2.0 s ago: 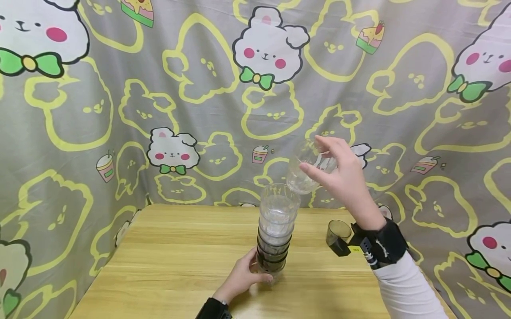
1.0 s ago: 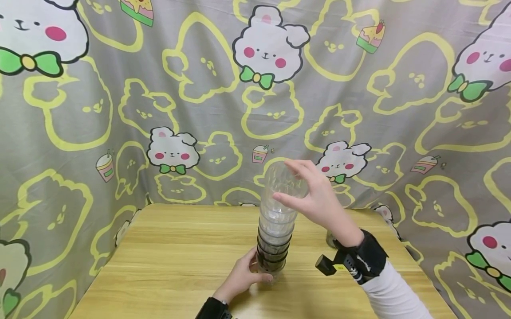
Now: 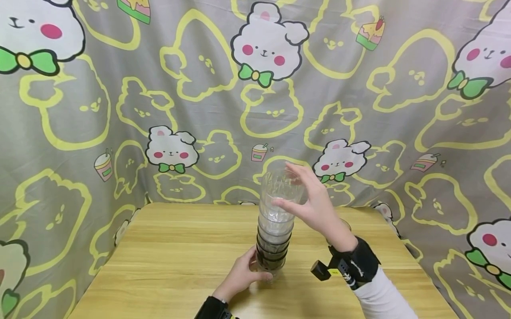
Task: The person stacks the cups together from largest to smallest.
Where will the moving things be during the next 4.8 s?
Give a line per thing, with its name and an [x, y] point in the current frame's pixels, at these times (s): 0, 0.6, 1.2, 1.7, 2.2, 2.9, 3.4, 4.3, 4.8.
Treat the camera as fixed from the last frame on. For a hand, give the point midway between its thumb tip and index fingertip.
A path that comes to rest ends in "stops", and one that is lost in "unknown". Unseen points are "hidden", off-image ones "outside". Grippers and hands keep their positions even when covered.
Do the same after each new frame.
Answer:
smoky gray plastic cup: [334, 235] [334, 235] [334, 235] [334, 235] [338, 231] [338, 231] [339, 230] [340, 222] [337, 208]
right hand: [280, 183] [312, 192] [327, 207] [337, 218] [342, 221] [343, 226] [343, 228] [343, 216] [341, 202]

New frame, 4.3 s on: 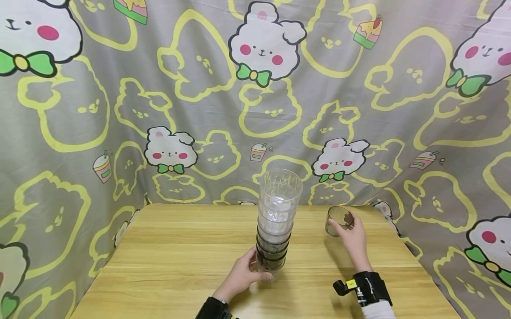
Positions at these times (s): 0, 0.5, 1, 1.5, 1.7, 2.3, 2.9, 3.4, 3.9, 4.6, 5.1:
smoky gray plastic cup: [339, 222] [336, 207] [334, 193] [330, 177] [327, 171] [320, 155] [293, 161] [283, 174] [280, 182] [277, 190] [278, 190]
right hand: [343, 215] [340, 201] [339, 184] [336, 167] [334, 161] [325, 143] [298, 151] [287, 167] [283, 178] [279, 182] [279, 183]

